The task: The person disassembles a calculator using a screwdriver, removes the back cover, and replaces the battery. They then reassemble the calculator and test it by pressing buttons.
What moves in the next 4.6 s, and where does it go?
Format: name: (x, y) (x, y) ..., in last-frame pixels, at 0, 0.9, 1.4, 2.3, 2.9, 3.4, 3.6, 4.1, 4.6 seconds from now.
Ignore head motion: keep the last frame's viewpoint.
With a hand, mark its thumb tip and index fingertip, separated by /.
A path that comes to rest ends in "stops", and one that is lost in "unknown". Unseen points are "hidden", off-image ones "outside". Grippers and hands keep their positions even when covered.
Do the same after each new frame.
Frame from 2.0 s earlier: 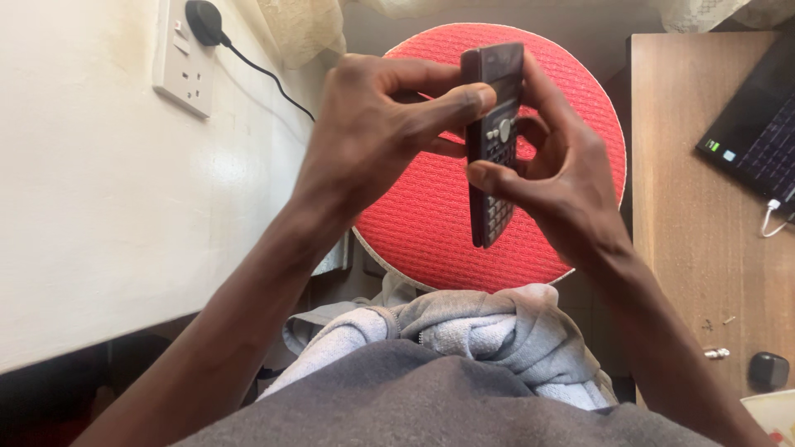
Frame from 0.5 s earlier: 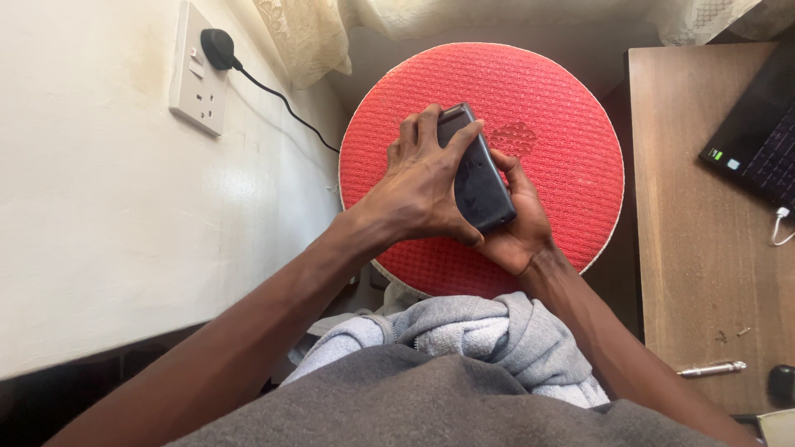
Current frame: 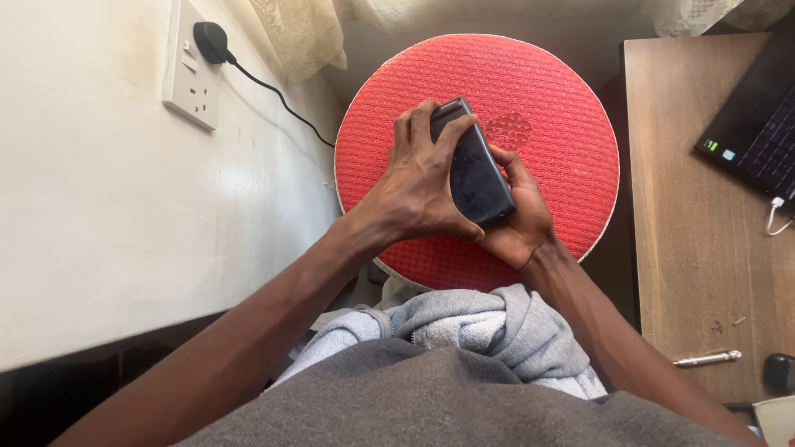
calculator body with green circuit board: (477, 168) (493, 204) (489, 165) (491, 168) (495, 166) (502, 167) (506, 168) (510, 180) (500, 182)
black calculator back cover: (472, 165) (467, 136) (415, 131) (398, 137) (402, 151) (410, 171) (408, 178) (409, 185) (410, 185)
left hand: (477, 239)/(472, 120) (480, 218)/(449, 87) (416, 174)/(397, 94) (379, 169)/(421, 129) (387, 187)/(407, 101) (389, 224)/(391, 135) (394, 237)/(389, 150) (398, 183)/(377, 166) (420, 180)/(424, 147)
right hand: (500, 150)/(462, 146) (514, 151)/(468, 146) (519, 147)/(461, 132) (523, 153)/(471, 130) (529, 149)/(476, 132) (533, 150)/(479, 128) (537, 152)/(486, 128) (549, 164)/(522, 160) (527, 173)/(511, 163)

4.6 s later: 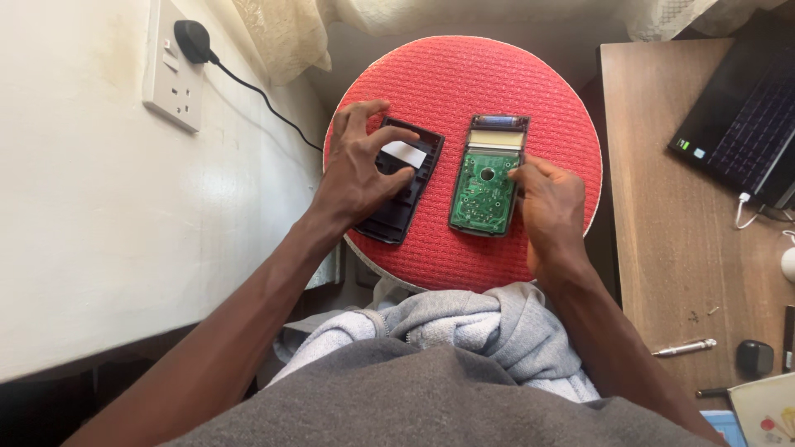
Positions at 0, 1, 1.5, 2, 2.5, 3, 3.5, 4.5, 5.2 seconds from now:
black calculator back cover: (397, 181) (396, 176) (396, 176) (396, 176) (396, 176) (396, 176) (396, 176) (398, 149) (377, 154)
left hand: (408, 175)/(411, 141) (412, 167)/(413, 145) (409, 168)/(413, 138) (395, 151)/(405, 129) (396, 153)/(406, 142) (395, 148)/(403, 127) (428, 178)/(402, 122) (422, 162)/(407, 125) (498, 198)/(459, 121)
right hand: (516, 165)/(499, 156) (506, 187)/(510, 154) (505, 186)/(512, 159) (503, 187)/(515, 155) (504, 188)/(513, 152) (504, 190)/(517, 153) (508, 186)/(522, 149) (514, 179)/(522, 152) (526, 166)/(531, 149)

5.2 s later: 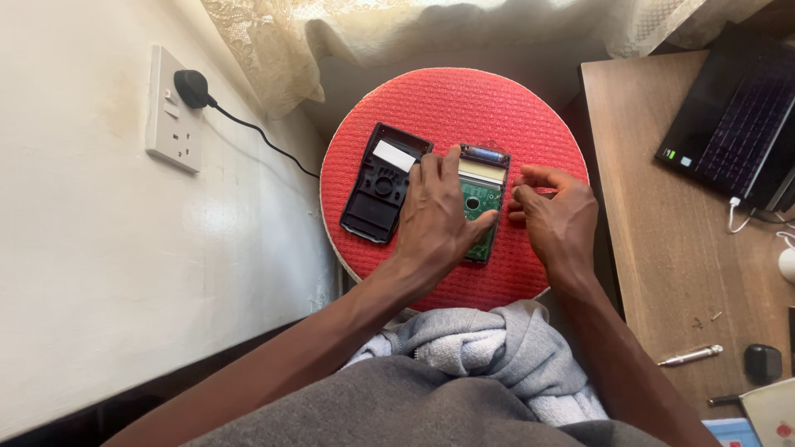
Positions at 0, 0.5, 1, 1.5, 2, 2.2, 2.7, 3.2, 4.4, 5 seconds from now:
calculator body with green circuit board: (476, 202) (482, 196) (483, 198) (492, 214) (504, 217) (507, 219) (503, 224) (506, 228) (487, 263) (490, 281)
left hand: (496, 217)/(454, 146) (506, 219)/(466, 133) (511, 216)/(445, 136) (532, 256)/(452, 128) (544, 273)/(459, 128) (546, 279)/(461, 135) (563, 255)/(467, 137) (536, 220)/(430, 128) (476, 195)/(440, 164) (464, 199)/(445, 192)
right hand: (520, 185)/(525, 168) (522, 184)/(521, 172) (532, 171)/(512, 160) (561, 146)/(514, 139) (605, 151)/(533, 135) (618, 145)/(543, 152) (602, 141)/(540, 151) (575, 138)/(507, 139) (562, 172)/(463, 176) (539, 194)/(466, 209)

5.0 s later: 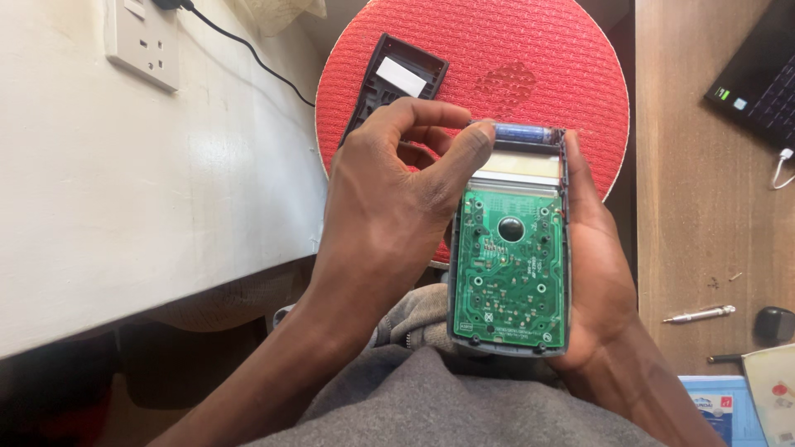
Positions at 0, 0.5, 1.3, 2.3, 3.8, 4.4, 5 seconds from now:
calculator body with green circuit board: (512, 233) (502, 248) (504, 254) (511, 261) (511, 264) (519, 271) (537, 249)
left hand: (492, 135)/(467, 130) (483, 153)/(451, 156) (516, 168)/(454, 141) (563, 162)/(455, 104) (571, 170)/(448, 98) (586, 177)/(463, 125) (454, 90)/(472, 133)
right hand: (576, 138)/(489, 151) (565, 149)/(466, 170) (580, 148)/(483, 167) (621, 155)/(508, 164) (618, 162)/(517, 160) (614, 157)/(544, 209) (604, 152)/(506, 137)

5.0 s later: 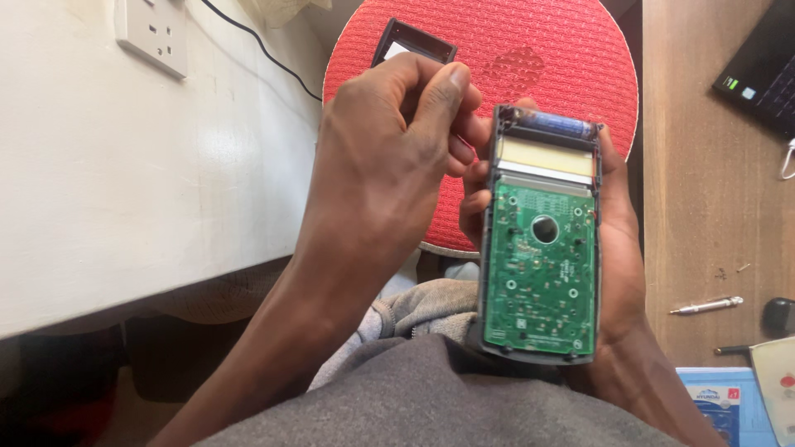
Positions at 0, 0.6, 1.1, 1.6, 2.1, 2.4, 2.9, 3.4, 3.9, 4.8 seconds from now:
calculator body with green circuit board: (542, 232) (552, 228) (554, 222) (547, 220) (540, 235) (558, 247) (582, 256) (525, 240) (510, 214) (482, 233)
left hand: (458, 66)/(477, 113) (470, 106)/(475, 120) (414, 91)/(411, 145) (430, 49)/(461, 86) (468, 82)/(474, 90) (518, 67)/(500, 98) (551, 47)/(522, 112) (452, 114)/(479, 134) (444, 173)/(447, 188) (451, 102)/(524, 162)
right hand: (611, 132)/(510, 118) (621, 126)/(525, 95) (622, 118)/(531, 84) (642, 105)/(529, 83) (638, 112)/(520, 99) (719, 123)/(550, 97) (786, 152)/(591, 123) (614, 120)/(514, 101) (597, 140)/(536, 137) (565, 161)/(530, 137)

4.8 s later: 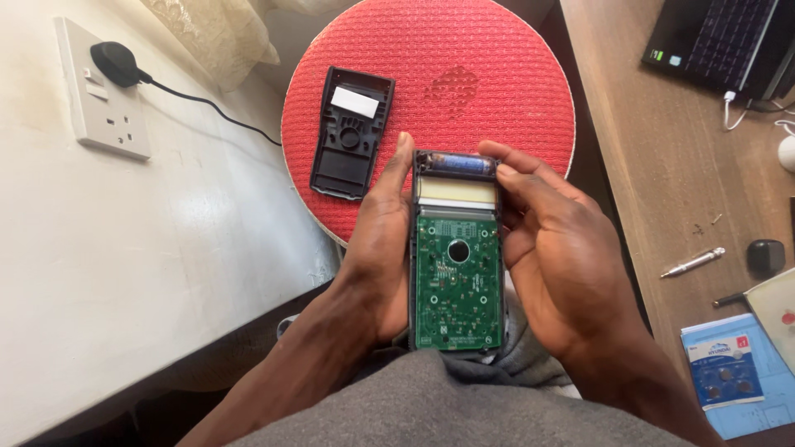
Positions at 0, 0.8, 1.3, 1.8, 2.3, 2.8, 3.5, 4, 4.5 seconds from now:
calculator body with green circuit board: (457, 251) (471, 257) (457, 242) (450, 235) (450, 233) (458, 243) (469, 254) (449, 252) (455, 251)
left hand: (402, 137)/(481, 179) (427, 136)/(530, 193) (414, 123)/(515, 175) (411, 115)/(509, 173) (411, 115)/(506, 175) (423, 127)/(510, 187) (412, 133)/(448, 187) (411, 117)/(415, 121) (461, 143)/(431, 122)
right hand: (517, 171)/(483, 153) (533, 177)/(505, 164) (516, 166)/(505, 149) (513, 160)/(503, 144) (514, 155)/(510, 143) (521, 155)/(495, 151) (534, 149)/(461, 130) (510, 138)/(443, 117) (509, 132)/(439, 111)

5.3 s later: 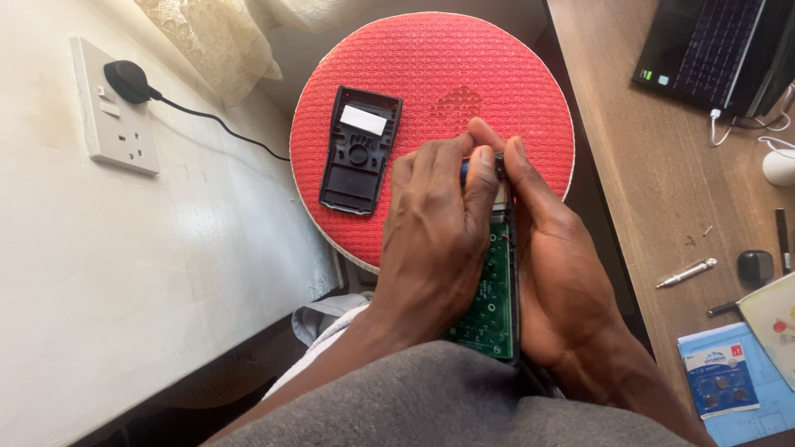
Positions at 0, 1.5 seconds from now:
calculator body with green circuit board: (487, 258) (498, 239)
left hand: (486, 154)/(483, 150) (477, 130)/(451, 80)
right hand: (528, 148)/(464, 135) (608, 131)/(527, 89)

